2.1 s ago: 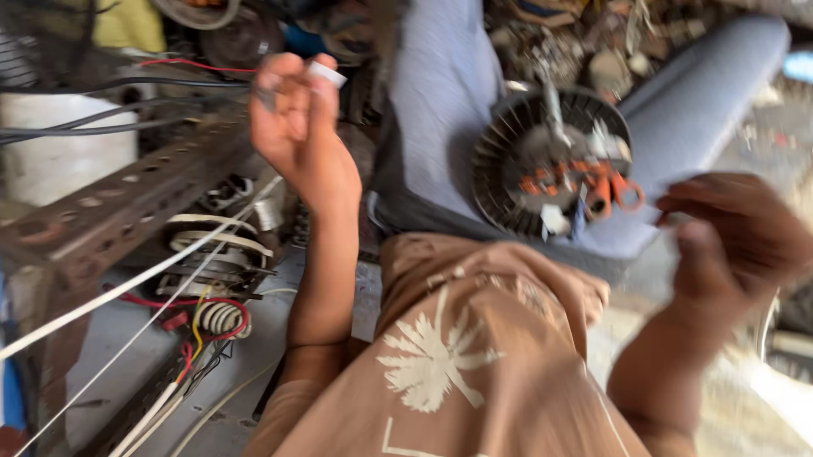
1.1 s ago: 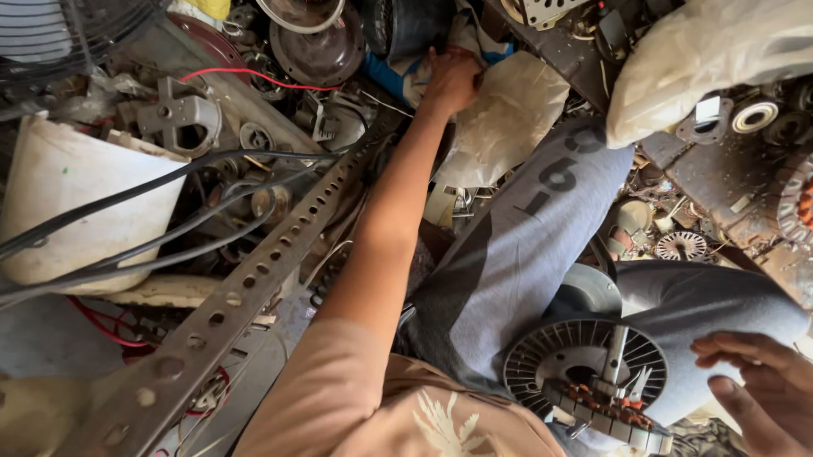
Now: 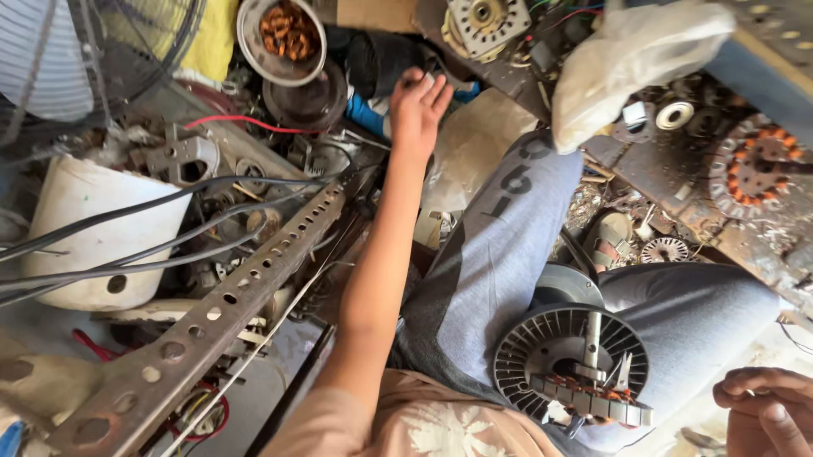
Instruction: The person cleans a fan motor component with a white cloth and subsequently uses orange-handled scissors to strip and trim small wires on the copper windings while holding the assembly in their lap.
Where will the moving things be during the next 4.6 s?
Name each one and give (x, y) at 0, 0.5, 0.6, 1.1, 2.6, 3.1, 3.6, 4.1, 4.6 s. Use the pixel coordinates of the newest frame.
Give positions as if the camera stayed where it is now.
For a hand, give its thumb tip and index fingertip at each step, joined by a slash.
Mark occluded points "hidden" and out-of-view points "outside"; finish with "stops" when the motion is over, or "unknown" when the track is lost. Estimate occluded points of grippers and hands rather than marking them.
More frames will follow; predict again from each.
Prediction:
small white paper piece: hidden (538, 325) (592, 442) outside outside outside outside outside outside
left hand: (432, 87)/(425, 82) (534, 329)/(525, 304) (588, 441)/(581, 405) outside outside outside outside outside outside
right hand: (771, 401)/(759, 396) outside outside outside outside outside outside outside outside

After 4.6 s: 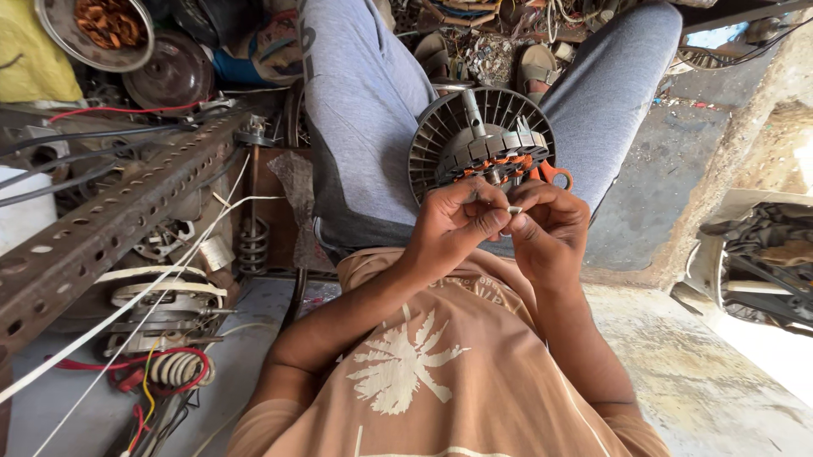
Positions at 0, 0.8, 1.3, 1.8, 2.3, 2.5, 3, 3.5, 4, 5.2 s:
fan stator with copper windings: (493, 157) (487, 170) (490, 175) (490, 175) (490, 173) (491, 170) (487, 168) (481, 164) stops
small white paper piece: (514, 209) (512, 169) (496, 170) hidden hidden hidden hidden hidden hidden hidden
left hand: (504, 218)/(502, 208) (478, 168)/(470, 129) (470, 164)/(470, 141) (469, 165)/(468, 139) (475, 167)/(470, 139) (475, 166)/(472, 137) (474, 160)/(467, 135) (467, 152)/(461, 133) (460, 148)/(455, 133) (475, 200)/(461, 187)
right hand: (516, 216)/(519, 206) (522, 166)/(528, 166) (501, 166)/(502, 162) (498, 164)/(499, 160) (491, 164)/(493, 158) (486, 161)/(487, 152) (490, 146)/(512, 138) (481, 144)/(504, 145) (478, 144)/(505, 146) (531, 198)/(540, 182)

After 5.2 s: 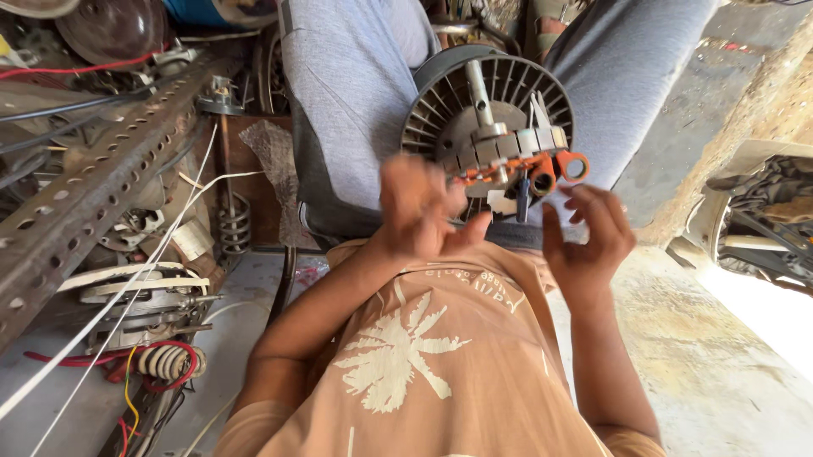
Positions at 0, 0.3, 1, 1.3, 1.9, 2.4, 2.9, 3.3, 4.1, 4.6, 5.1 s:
orange-handled scissors: (553, 155) (553, 155) (554, 155) (586, 196) (495, 254) (502, 261) (504, 254) (506, 249) (584, 227) (570, 228) (499, 251)
small white paper piece: hidden hidden hidden (502, 233) (503, 219) (505, 224) (500, 220) (467, 227) (440, 193) (440, 193) hidden
left hand: (489, 209)/(473, 195) (506, 224)/(506, 212) (493, 232)/(505, 225) (502, 238)/(499, 236) (496, 231)/(494, 215) (498, 236)/(496, 220) (493, 237)/(489, 222) (467, 228)/(464, 218) (502, 226)/(503, 203) (501, 220)/(503, 206) (506, 227)/(510, 218)
right hand: (549, 200)/(561, 184) (526, 214)/(538, 195) (561, 196)/(573, 162) (578, 223)/(593, 191) (492, 296)/(493, 250) (495, 304)/(494, 261) (502, 292)/(500, 261) (504, 279)/(504, 253) (570, 260)/(576, 231) (560, 261)/(566, 233) (496, 291)/(501, 254)

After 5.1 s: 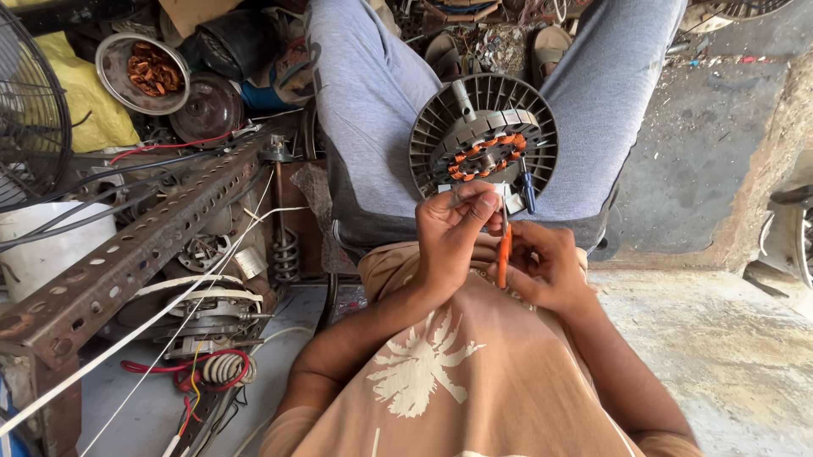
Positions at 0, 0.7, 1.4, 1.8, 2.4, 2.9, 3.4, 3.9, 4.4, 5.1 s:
orange-handled scissors: (504, 241) (497, 241) (500, 240) (504, 237) (563, 210) (576, 211) (562, 214) (503, 234) stops
small white paper piece: (499, 190) (494, 191) (490, 190) (487, 189) (441, 189) hidden hidden hidden hidden hidden
left hand: (491, 200)/(494, 193) (482, 201)/(479, 192) (483, 203)/(484, 197) (482, 202)/(482, 195) (441, 196)/(432, 190) (499, 197)/(496, 185) (492, 198)/(490, 188) (494, 196)/(499, 198) (487, 198)/(493, 204) (486, 193)/(493, 198)
right hand: (496, 267)/(496, 232) (487, 271)/(484, 234) (488, 272)/(485, 235) (495, 267)/(496, 242) (546, 232)/(549, 207) (555, 233)/(557, 207) (544, 236)/(546, 210) (489, 259)/(491, 226) (478, 258)/(483, 232) (483, 257)/(484, 231)

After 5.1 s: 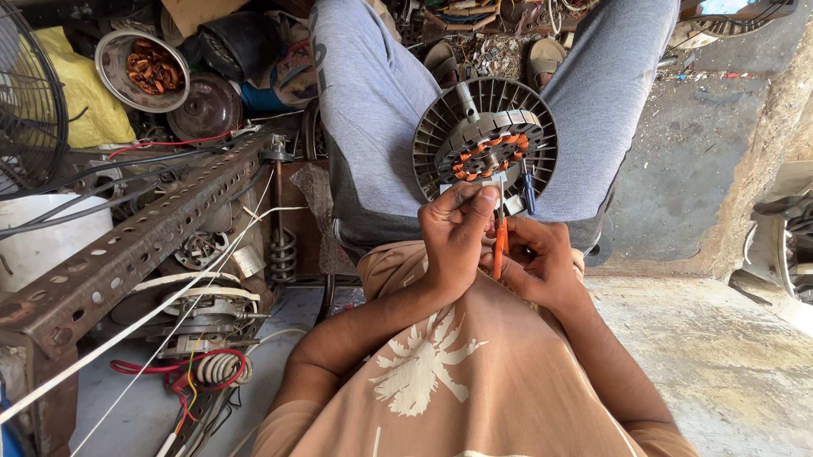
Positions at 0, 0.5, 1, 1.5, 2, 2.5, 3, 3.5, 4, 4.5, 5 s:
orange-handled scissors: (500, 235) (560, 204) (569, 200) (567, 208) (511, 246) (509, 244) (511, 247) (513, 243) (566, 216) (569, 216) (571, 219)
small white paper piece: (493, 188) (447, 193) (445, 188) hidden hidden hidden hidden hidden hidden hidden hidden
small white paper piece: hidden (492, 195) (492, 195) (495, 199) (498, 204) (501, 201) (502, 200) (501, 197) (453, 190) (445, 188) hidden
left hand: (490, 193)/(497, 198) (455, 198)/(448, 197) (482, 202)/(482, 188) (491, 205)/(497, 191) (492, 201)/(493, 196) (493, 205)/(496, 201) (494, 208)/(495, 199) (494, 206)/(495, 197) (451, 193)/(444, 184) (484, 208)/(495, 179) (490, 202)/(494, 184)
right hand: (486, 257)/(487, 232) (533, 222)/(540, 206) (545, 216)/(555, 199) (545, 225)/(556, 207) (500, 266)/(502, 240) (497, 271)/(502, 238) (497, 274)/(501, 240) (504, 269)/(509, 248) (548, 239)/(549, 219) (552, 236)/(559, 216) (551, 239)/(561, 221)

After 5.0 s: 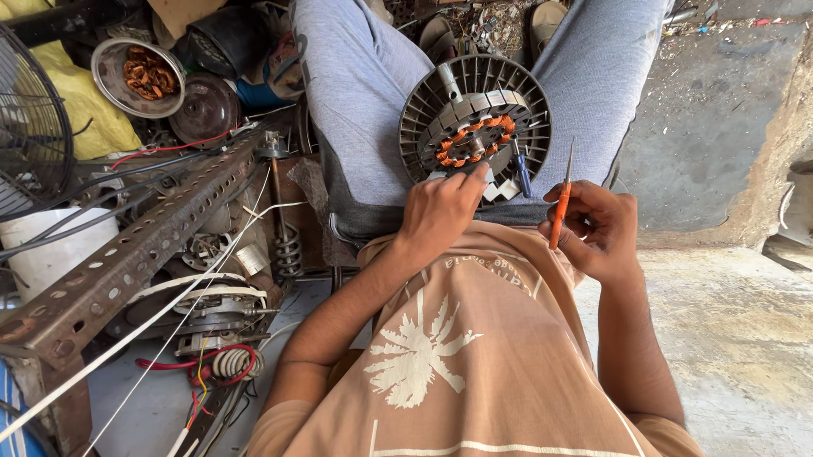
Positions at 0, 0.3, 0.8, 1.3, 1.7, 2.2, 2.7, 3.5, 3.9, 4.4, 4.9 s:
orange-handled scissors: (563, 201) (563, 202) (503, 230) (505, 229) (506, 228) (506, 226) (507, 225) (558, 196) (564, 195) (559, 200) (503, 228)
small white paper piece: (488, 173) (488, 177) (489, 185) (485, 185) (482, 185) (477, 184) (476, 183) (432, 178) hidden hidden hidden
left hand: (481, 187)/(483, 169) (485, 187)/(485, 175) (490, 191)/(498, 190) (489, 190)/(492, 194) (489, 190)/(490, 193) (487, 187)/(488, 194) (487, 186)/(487, 194) (436, 180)/(415, 188) (489, 201)/(485, 179) (491, 193)/(483, 183) (485, 185)/(488, 184)
right hand: (542, 222)/(553, 203) (543, 224)/(552, 205) (491, 256)/(494, 228) (491, 257)/(492, 222) (495, 259)/(493, 225) (499, 257)/(497, 228) (499, 251)/(497, 225) (540, 218)/(540, 198) (544, 216)/(546, 197) (539, 222)/(544, 200) (495, 252)/(499, 225)

